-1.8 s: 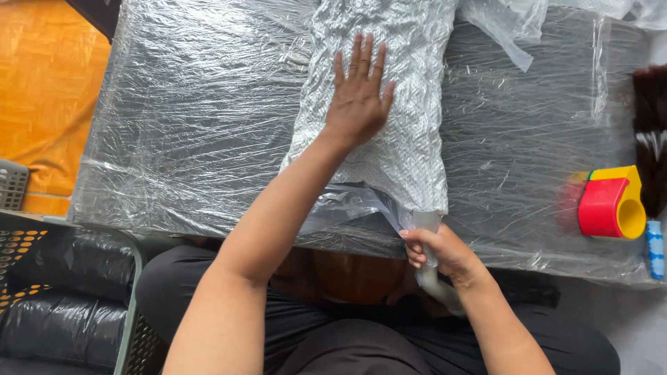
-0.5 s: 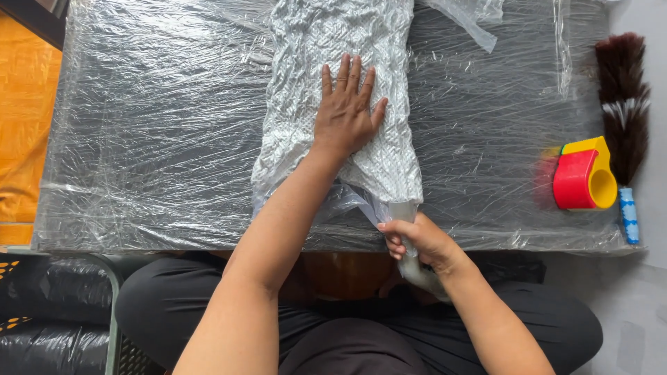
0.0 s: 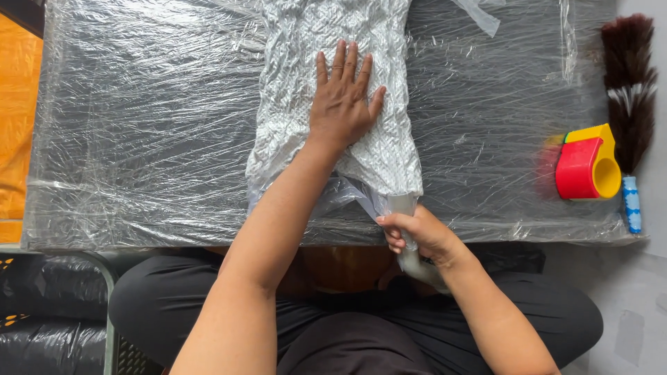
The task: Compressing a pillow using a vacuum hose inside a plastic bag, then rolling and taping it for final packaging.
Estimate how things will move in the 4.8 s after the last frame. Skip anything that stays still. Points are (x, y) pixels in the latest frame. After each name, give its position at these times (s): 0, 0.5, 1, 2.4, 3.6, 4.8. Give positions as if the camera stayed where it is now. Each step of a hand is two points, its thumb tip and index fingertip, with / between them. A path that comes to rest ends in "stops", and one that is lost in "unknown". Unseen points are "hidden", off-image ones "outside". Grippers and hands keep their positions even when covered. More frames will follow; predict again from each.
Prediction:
white pillow in clear plastic bag: (336, 78) (335, 82) (335, 83) (343, 74) (355, 53) (356, 62)
gray vacuum hose: (412, 261) (410, 262) (412, 263) (410, 259) (401, 233) (416, 249)
left hand: (382, 90)/(366, 53) (382, 89)/(366, 54) (382, 90)/(365, 55) (288, 26)/(268, 47) outside outside

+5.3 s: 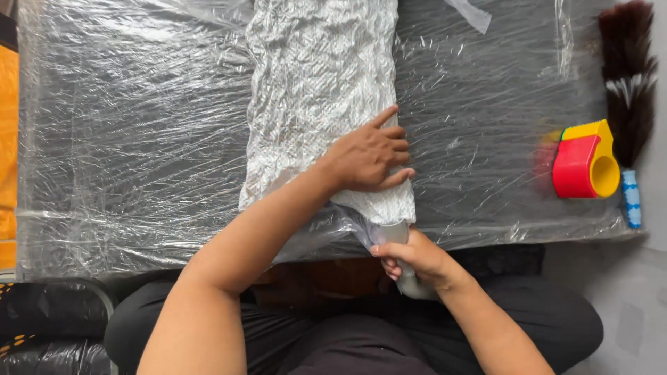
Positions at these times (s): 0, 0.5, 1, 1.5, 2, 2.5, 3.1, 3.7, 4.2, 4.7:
white pillow in clear plastic bag: (324, 92) (321, 107) (316, 111) (318, 112) (316, 112) (316, 108) (318, 109) (319, 113) (321, 109) (322, 108)
gray vacuum hose: (409, 283) (412, 285) (402, 295) (404, 291) stops
left hand: (412, 177)/(393, 168) (415, 172)/(395, 154) (298, 102)/(255, 76) (295, 99)/(256, 72) (365, 145)/(337, 95) (391, 165)/(367, 111) (390, 159)/(368, 108) (347, 121)/(313, 82) (293, 106)/(252, 116) (303, 100)/(265, 71)

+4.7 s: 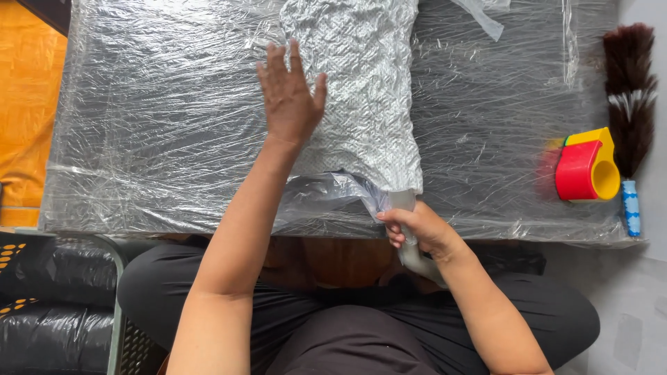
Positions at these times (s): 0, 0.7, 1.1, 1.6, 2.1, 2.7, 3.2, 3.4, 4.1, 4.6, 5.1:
white pillow in clear plastic bag: (347, 81) (343, 85) (342, 81) (342, 82) (344, 87) (346, 94) (341, 93) (341, 94) (342, 93) (343, 95) (341, 86)
gray vacuum hose: (411, 256) (415, 257) (415, 255) (415, 256) (412, 257) (420, 267) (421, 270) (421, 271) (418, 274) (417, 282) (401, 298)
left hand: (329, 75)/(298, 44) (414, 109)/(391, 64) (412, 107)/(391, 63) (411, 108)/(391, 64) (394, 102)/(382, 67) (428, 261)/(411, 249) (424, 261)/(413, 249) (427, 264)/(413, 249) (430, 269)/(413, 262) (425, 282)/(411, 271) (400, 311)/(396, 286)
right hand: (383, 216)/(396, 225) (385, 215)/(395, 222) (385, 214)/(395, 222) (384, 215)/(394, 223) (385, 215)/(397, 224) (385, 216)/(397, 223) (382, 219)/(395, 223) (382, 218)/(395, 221) (381, 204)/(392, 207) (379, 201)/(386, 206) (392, 192)/(402, 190)

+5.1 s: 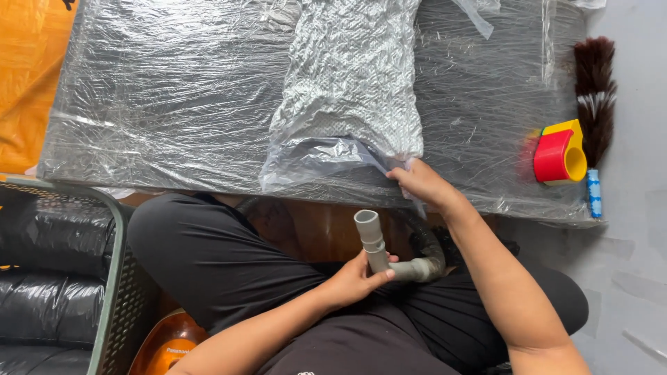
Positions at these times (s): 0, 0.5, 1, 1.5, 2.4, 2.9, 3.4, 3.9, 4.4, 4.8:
white pillow in clear plastic bag: (350, 71) (352, 77) (351, 73) (353, 69) (350, 69) (330, 112) (330, 112) (330, 111) (352, 75) (366, 70)
gray vacuum hose: (391, 270) (362, 265) (357, 232) (366, 225) (382, 214) stops
left hand: (393, 273)/(388, 255) (349, 257)/(337, 246) (328, 216)/(320, 225) (348, 212)/(346, 209) (310, 247)/(316, 235) outside outside outside (227, 209)/(215, 222) (327, 84)/(297, 97)
right hand: (388, 169)/(395, 172) (388, 166)/(415, 186) (382, 164)/(409, 185) (382, 163)/(407, 183) (389, 158)/(416, 177) (394, 140)/(418, 158) unknown

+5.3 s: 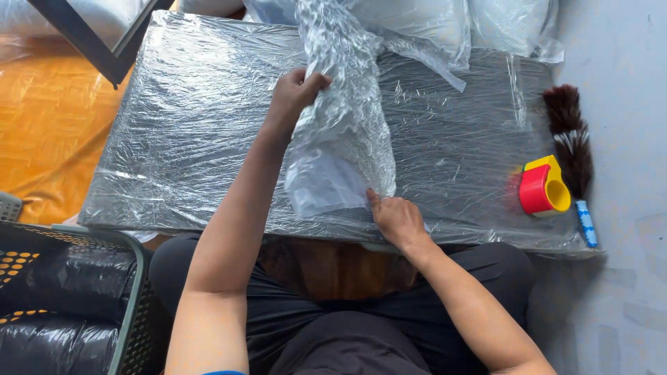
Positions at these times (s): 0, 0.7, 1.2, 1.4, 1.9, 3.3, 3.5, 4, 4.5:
white pillow in clear plastic bag: (342, 109) (382, 119) (387, 122) (384, 127) (375, 123) (311, 91) (340, 106) (345, 123) (349, 128)
left hand: (324, 79)/(324, 86) (403, 184)/(399, 146) (406, 177)/(403, 140) (403, 180)/(401, 150) (354, 226)/(358, 224) (392, 55)/(388, 60) (400, 107)/(401, 110) (412, 154)/(399, 150) (387, 214)/(390, 210)
right hand: (371, 194)/(388, 221) (370, 197)/(358, 218) (364, 218)/(369, 218) (366, 223)/(369, 222) (360, 228)/(366, 232) (379, 161)/(362, 161) (391, 186)/(381, 193) (389, 207)/(395, 217) (389, 217)/(395, 215)

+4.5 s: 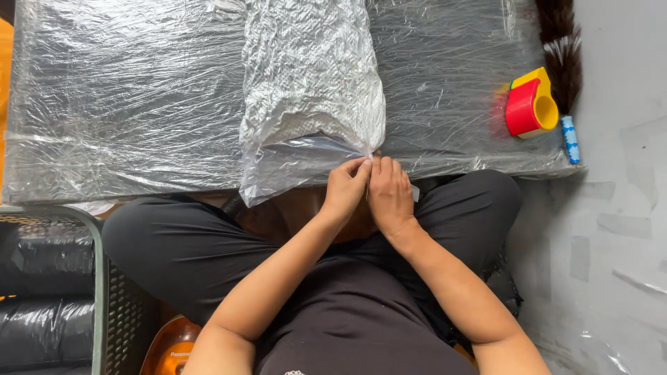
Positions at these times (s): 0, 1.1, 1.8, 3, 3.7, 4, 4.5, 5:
white pillow in clear plastic bag: (313, 65) (342, 60) (337, 67) (309, 77) (328, 82) (339, 92) (344, 98) (320, 98)
right hand: (371, 167)/(377, 163) (520, 228)/(517, 219) (559, 245)/(568, 244) (584, 239)/(584, 236) (577, 240)/(580, 243) (573, 245)/(575, 248) (567, 255)/(568, 262) (599, 250)/(597, 242)

